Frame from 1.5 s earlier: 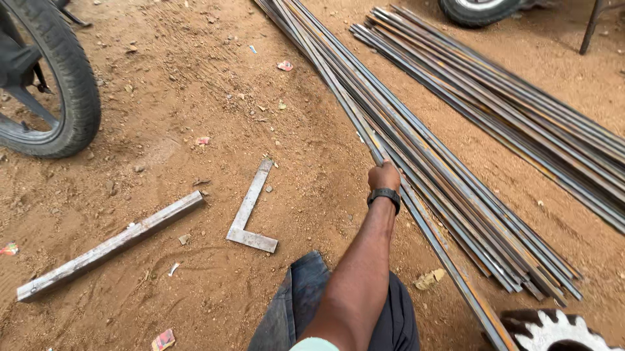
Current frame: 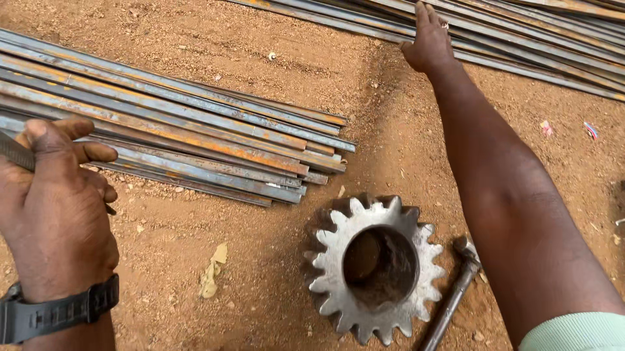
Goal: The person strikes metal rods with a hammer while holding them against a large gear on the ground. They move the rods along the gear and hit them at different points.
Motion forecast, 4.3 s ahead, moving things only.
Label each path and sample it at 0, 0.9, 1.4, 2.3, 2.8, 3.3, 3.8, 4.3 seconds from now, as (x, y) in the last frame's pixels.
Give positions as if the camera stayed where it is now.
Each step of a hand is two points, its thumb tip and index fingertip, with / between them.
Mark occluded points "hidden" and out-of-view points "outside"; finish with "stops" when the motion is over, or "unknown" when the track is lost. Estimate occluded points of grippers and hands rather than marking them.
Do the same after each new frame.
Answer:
pair of long square steel rods: hidden (378, 32) (335, 53) (348, 178) (459, 321) (502, 264) (509, 265) (510, 283)
short steel chisel: (27, 158) (140, 150) (111, 153) (132, 181) (187, 217) (232, 246) (269, 271) (280, 296)
left hand: (38, 122)/(79, 131) (151, 137)/(179, 147) (120, 136)/(155, 147) (152, 158)/(170, 188) (31, 218)/(75, 214) (251, 208)/(247, 212) (295, 262)/(291, 258) (303, 277)/(299, 283)
right hand: (401, 44)/outside (374, 51)/(393, 37) (354, 70)/(360, 62) (517, 337)/(538, 329) outside outside (571, 267)/(561, 261) (579, 282)/(565, 274)

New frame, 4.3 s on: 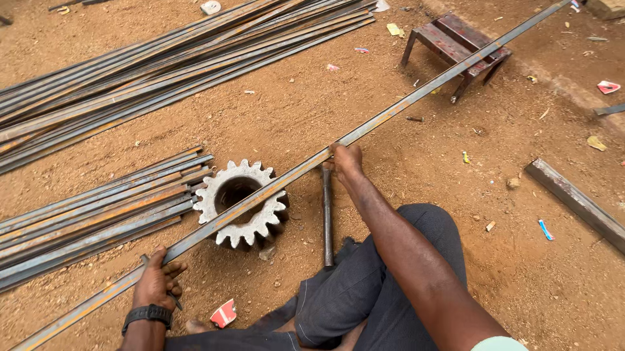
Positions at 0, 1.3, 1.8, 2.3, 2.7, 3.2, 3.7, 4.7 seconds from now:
pair of long square steel rods: (298, 173) (300, 166) (302, 166) (309, 160) (299, 163) (287, 166) (298, 162) (284, 172)
short steel chisel: (152, 270) (165, 242) (168, 246) (162, 247) (165, 248) (166, 245) (169, 242) (167, 248)
left hand: (162, 249)/(166, 257) (178, 240)/(170, 247) (181, 245)/(170, 260) (181, 245)/(166, 254) (188, 248)/(166, 243) (183, 260)/(173, 242) (163, 266)/(171, 240) (170, 263)/(170, 242)
right hand: (335, 146)/(333, 147) (335, 143)/(335, 144) (337, 141)/(346, 142) (334, 146)/(337, 144) (317, 149)/(318, 153) (307, 153)/(307, 156) (302, 159)/(304, 160) (296, 160)/(297, 165)

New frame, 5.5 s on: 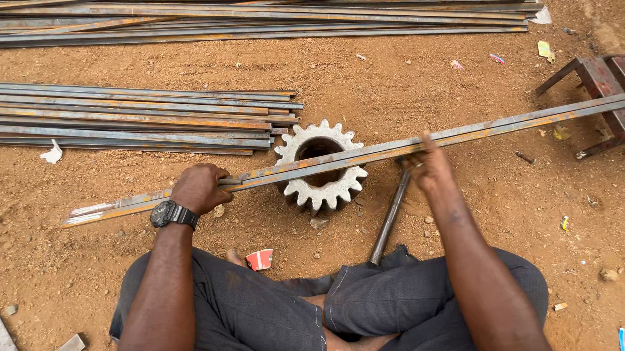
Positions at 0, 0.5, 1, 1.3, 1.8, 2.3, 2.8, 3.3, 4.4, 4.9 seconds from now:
pair of long square steel rods: (425, 142) (468, 130) (465, 128) (459, 129) (502, 119) (513, 121) (505, 122) (509, 124) (497, 129) (497, 129)
short steel chisel: (227, 181) (201, 177) (174, 178) (189, 174) (246, 166) (254, 174) (240, 160) (237, 163) (209, 164) (234, 141)
metal-handled hammer: (394, 208) (394, 208) (394, 208) (394, 208) (394, 208) (394, 208) (394, 208) (394, 208) (419, 195) (410, 225)
left hand: (229, 196)/(228, 181) (216, 199)/(203, 167) (201, 197)/(166, 192) (214, 192)/(182, 192) (254, 173)/(240, 175) (265, 177)/(252, 184) (253, 168)/(249, 171) (250, 170)/(248, 175) (217, 161)/(216, 161) (253, 146)/(240, 135)
right hand: (424, 133)/(416, 142) (433, 133)/(429, 133) (417, 129)/(415, 134) (427, 129)/(424, 131) (451, 129)/(448, 130) (456, 133)/(461, 130) (456, 133)/(461, 131) (451, 135)/(454, 136) (404, 187)/(402, 189) (405, 235)/(415, 213)

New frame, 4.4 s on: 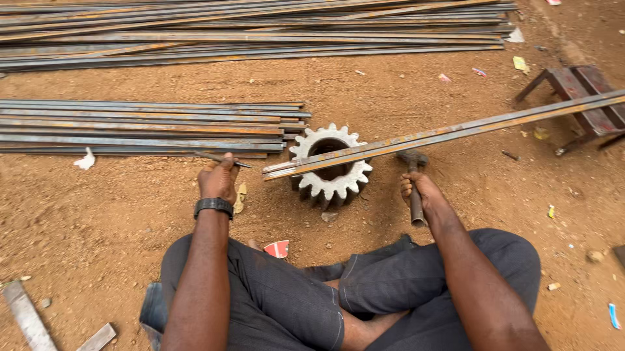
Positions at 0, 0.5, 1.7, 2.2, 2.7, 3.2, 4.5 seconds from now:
short steel chisel: (223, 160) (247, 135) (273, 136) (274, 136) (292, 145) (293, 150) (278, 141)
metal-handled hammer: (415, 185) (408, 202) (372, 222) (371, 224) (368, 212) (334, 144) (365, 228)
left hand: (230, 157)/(228, 157) (265, 139)/(253, 131) (289, 144)/(280, 138) (289, 147)/(280, 140) (295, 154)/(289, 140) (287, 157)/(287, 148) (291, 156)/(286, 145)
right hand: (401, 178)/(399, 180) (404, 209)/(412, 191) (359, 231)/(367, 234) (358, 232)/(367, 237) (362, 219)/(366, 231) (326, 154)/(340, 162) (355, 227)/(361, 242)

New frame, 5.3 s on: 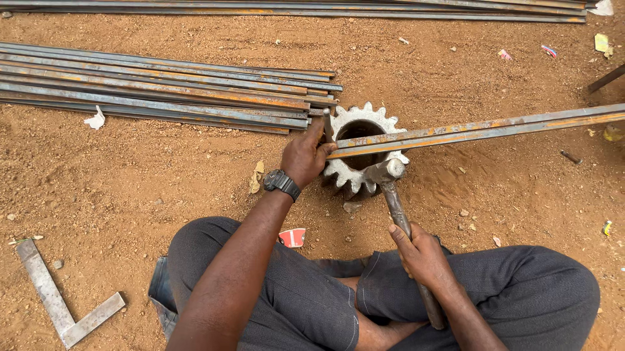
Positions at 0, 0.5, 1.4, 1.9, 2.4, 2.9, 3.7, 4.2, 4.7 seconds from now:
pair of long square steel rods: (571, 118) (571, 118) (571, 118) (571, 118) (571, 118) (624, 102) (590, 115) (594, 118) (583, 104)
short steel chisel: (328, 129) (327, 129) (333, 135) (336, 138) (272, 104) (401, 132) (323, 132) (333, 136) (357, 111)
metal-handled hammer: (405, 231) (443, 196) (426, 208) (412, 141) (461, 204) (503, 203) stops
left hand: (333, 147)/(323, 124) (334, 145)/(323, 134) (331, 147)/(329, 134) (333, 148)/(331, 138) (288, 110)/(284, 104) (396, 155)/(390, 136) (328, 157)/(319, 140) (334, 159)/(323, 143) (362, 137)/(364, 120)
right hand: (394, 230)/(399, 245) (433, 214)/(435, 226) (416, 222)/(420, 238) (401, 154)/(415, 169) (468, 206)/(452, 205) (491, 190)/(496, 197) (486, 194)/(489, 198) stops

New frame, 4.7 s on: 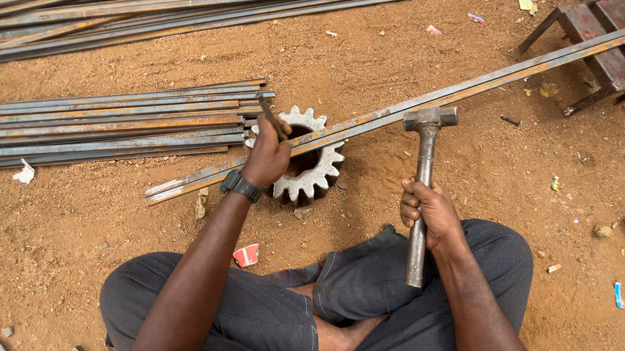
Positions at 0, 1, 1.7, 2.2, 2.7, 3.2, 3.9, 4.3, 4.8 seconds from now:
short steel chisel: (273, 120) (306, 98) (333, 114) (336, 114) (318, 105) (317, 105) (337, 119) (338, 120) (278, 87)
metal-handled hammer: (423, 187) (422, 186) (426, 160) (409, 154) (410, 191) (406, 191) (421, 166) (520, 91) (424, 204)
left hand: (285, 145)/(282, 127) (319, 110)/(312, 103) (331, 126)/(329, 110) (335, 125)/(329, 116) (330, 122)/(320, 112) (330, 123)/(321, 110) (337, 132)/(334, 122) (337, 134)/(336, 124) (295, 96)/(292, 96)
right hand: (406, 183)/(413, 183) (405, 185)/(410, 184) (416, 175)/(411, 177) (393, 150)/(393, 168) (404, 184)/(403, 201) (398, 186)/(398, 203) (412, 172)/(410, 190) (444, 127)/(441, 142) (418, 186)/(412, 204)

